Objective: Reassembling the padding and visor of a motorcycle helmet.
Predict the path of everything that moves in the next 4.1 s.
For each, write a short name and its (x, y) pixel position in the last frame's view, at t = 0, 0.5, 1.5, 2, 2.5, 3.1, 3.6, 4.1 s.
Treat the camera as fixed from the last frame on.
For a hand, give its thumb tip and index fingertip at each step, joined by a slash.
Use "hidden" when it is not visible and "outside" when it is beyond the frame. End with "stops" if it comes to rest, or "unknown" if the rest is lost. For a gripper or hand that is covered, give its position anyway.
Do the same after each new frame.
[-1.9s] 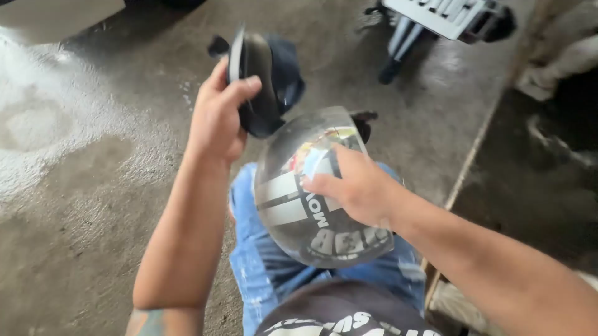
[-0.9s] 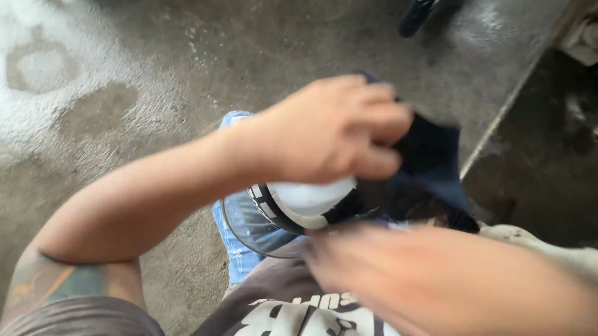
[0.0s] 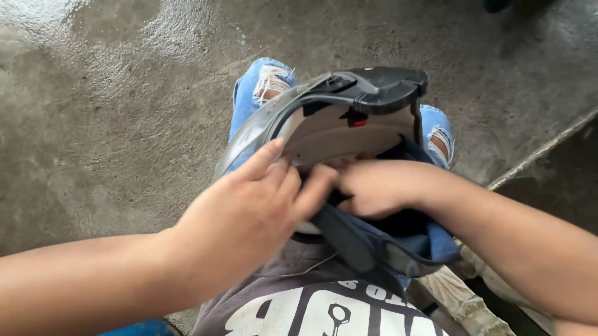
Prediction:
black motorcycle helmet with clear visor: (336, 168) (335, 162) (335, 158) (333, 162) (341, 155) (318, 164) (319, 164) (321, 168)
navy padded helmet liner: (392, 224) (489, 221) (459, 207) (523, 221) (447, 204) (347, 183) (352, 153) (347, 157)
left hand: (278, 219)/(316, 174) (263, 208)/(269, 186) (250, 220)/(255, 179) (250, 186)/(255, 168) (258, 171)/(264, 162) (234, 231)/(238, 214) (249, 235)/(262, 208) (257, 229)/(274, 180)
right hand: (343, 213)/(317, 174) (494, 224)/(461, 158) (457, 204)/(439, 155) (490, 197)/(475, 145) unknown

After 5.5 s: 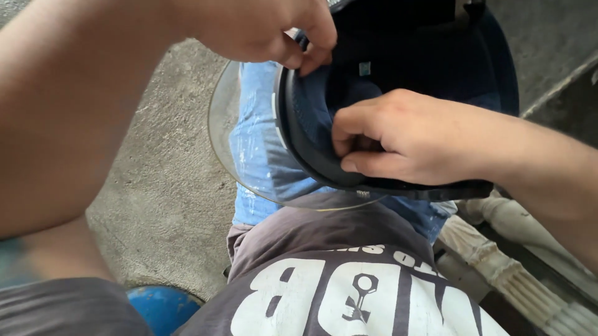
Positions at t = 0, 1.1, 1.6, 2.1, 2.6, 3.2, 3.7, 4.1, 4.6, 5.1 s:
black motorcycle helmet with clear visor: (397, 93) (392, 100) (372, 96) (366, 111) (365, 105) (381, 106) (381, 107) (366, 112) (365, 117) (434, 125)
navy padded helmet liner: (397, 93) (393, 104) (377, 93) (372, 108) (369, 104) (385, 107) (381, 107) (366, 112) (363, 122) (432, 130)
left hand: (300, 70)/(304, 70) (287, 98)/(305, 75) (262, 155)/(247, 105) (257, 136)/(241, 125) (248, 126)/(237, 128) (274, 141)/(246, 113) (245, 100)/(247, 70) (253, 104)/(256, 46) (230, 121)/(219, 74) (293, 166)/(268, 126)
right hand: (346, 171)/(350, 157) (332, 185)/(335, 171) (280, 155)/(306, 141) (286, 159)/(306, 144) (280, 67)/(294, 100) (320, 182)/(333, 135) (523, 85)/(525, 80) (451, 127)/(451, 77) (462, 136)/(477, 76) (528, 92)/(540, 27)

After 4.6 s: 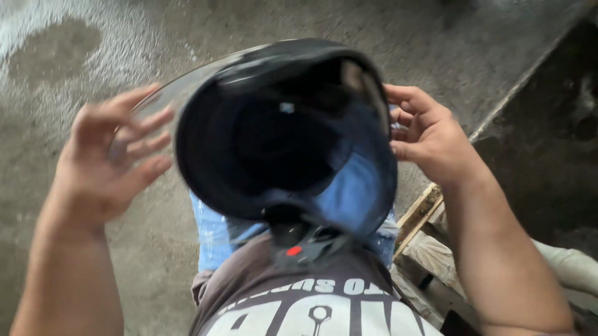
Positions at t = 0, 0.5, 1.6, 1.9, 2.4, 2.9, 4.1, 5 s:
black motorcycle helmet with clear visor: (288, 145) (348, 142) (323, 126) (315, 136) (322, 152) (315, 88) (244, 129) (258, 133)
navy padded helmet liner: (288, 149) (348, 146) (326, 126) (315, 136) (317, 154) (317, 88) (253, 138) (266, 140)
left hand: (172, 168)/(153, 131) (246, 197)/(213, 166) (266, 147)/(252, 85) (299, 72)/(287, 27) (321, 106)/(331, 82) (270, 51)/(257, 4) (236, 175)/(210, 131) (236, 175)/(225, 133)
right hand: (379, 147)/(378, 97) (404, 104)/(398, 56) (394, 60)/(414, 55) (364, 79)/(372, 66) (364, 113)/(374, 90) (303, 3)/outside (294, 96)/(274, 78) (331, 61)/(305, 29)

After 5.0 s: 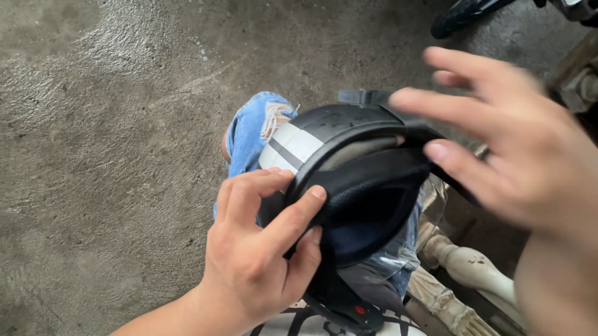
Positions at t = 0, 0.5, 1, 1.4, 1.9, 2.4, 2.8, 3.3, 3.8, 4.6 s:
black motorcycle helmet with clear visor: (350, 196) (369, 213) (386, 222) (385, 220) (359, 217) (365, 224) (369, 221) (359, 218) (349, 225) (355, 221)
navy padded helmet liner: (360, 205) (378, 224) (382, 229) (382, 225) (359, 217) (361, 229) (360, 228) (357, 225) (349, 231) (357, 239)
left hand: (311, 231)/(318, 191) (314, 232)/(321, 197) (321, 231)/(319, 195) (327, 227)/(316, 201) (317, 220)/(308, 194) (317, 220)/(296, 190) (302, 195)/(297, 157) (298, 201)/(294, 163) (303, 214)/(289, 170) (315, 220)/(287, 159)
right hand: (436, 139)/(420, 103) (465, 164)/(467, 151) (482, 239)/(486, 231) (484, 199)/(494, 165) (391, 164)/(372, 139) (363, 202)/(324, 183) (365, 194)/(333, 180) (370, 174)/(349, 173) (359, 183)/(331, 180) (393, 222)/(382, 212)

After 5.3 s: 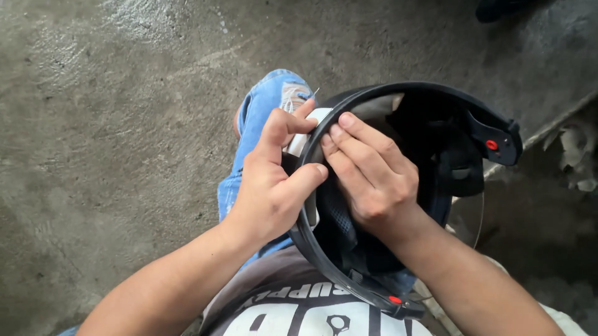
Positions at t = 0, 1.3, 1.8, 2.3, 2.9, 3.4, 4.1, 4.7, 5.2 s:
black motorcycle helmet with clear visor: (397, 187) (381, 189) (393, 191) (397, 180) (376, 193) (388, 200) (395, 216) (355, 171) (364, 198)
navy padded helmet liner: (392, 201) (372, 195) (388, 192) (385, 192) (406, 188) (386, 187) (388, 201) (364, 156) (348, 219)
left hand: (319, 170)/(311, 131) (306, 147)/(319, 115) (316, 162)/(316, 120) (317, 162)/(340, 91) (315, 164)/(349, 86) (326, 163)/(357, 96) (315, 179)/(358, 113) (275, 147)/(312, 59) (301, 222)/(291, 145)
right hand: (335, 152)/(326, 134) (370, 152)/(357, 147) (357, 147)/(354, 140) (357, 152)/(346, 134) (440, 182)/(420, 170) (373, 275)/(367, 235) (348, 297)/(339, 251) (461, 213)/(489, 200) (454, 195)/(459, 165)

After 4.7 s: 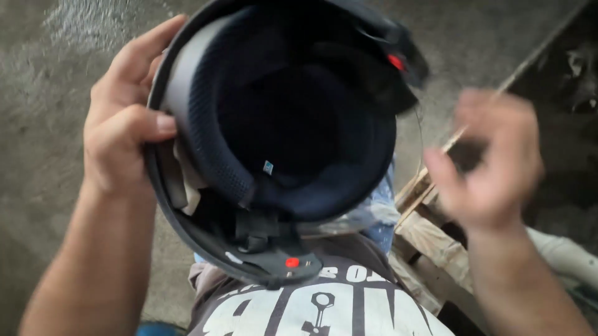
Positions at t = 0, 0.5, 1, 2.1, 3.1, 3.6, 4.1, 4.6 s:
black motorcycle helmet with clear visor: (280, 135) (305, 162) (308, 167) (315, 139) (324, 124) (326, 125) (325, 121) (334, 130)
navy padded helmet liner: (285, 117) (292, 189) (298, 182) (337, 126) (305, 126) (318, 123) (316, 125) (318, 133)
left hand: (163, 134)/(186, 26) (234, 206)/(202, 128) (229, 205)/(196, 128) (286, 220)/(257, 178) (260, 200)/(282, 186) (279, 204)/(296, 190) (316, 220)/(312, 211) (327, 224)/(310, 208)
right hand: (427, 148)/(448, 126) (428, 132)/(424, 97) (441, 121)/(441, 84) (313, 219)/(285, 212) (340, 205)/(331, 190) (402, 177)/(376, 169) (393, 200)/(374, 195) (339, 222)/(342, 209)

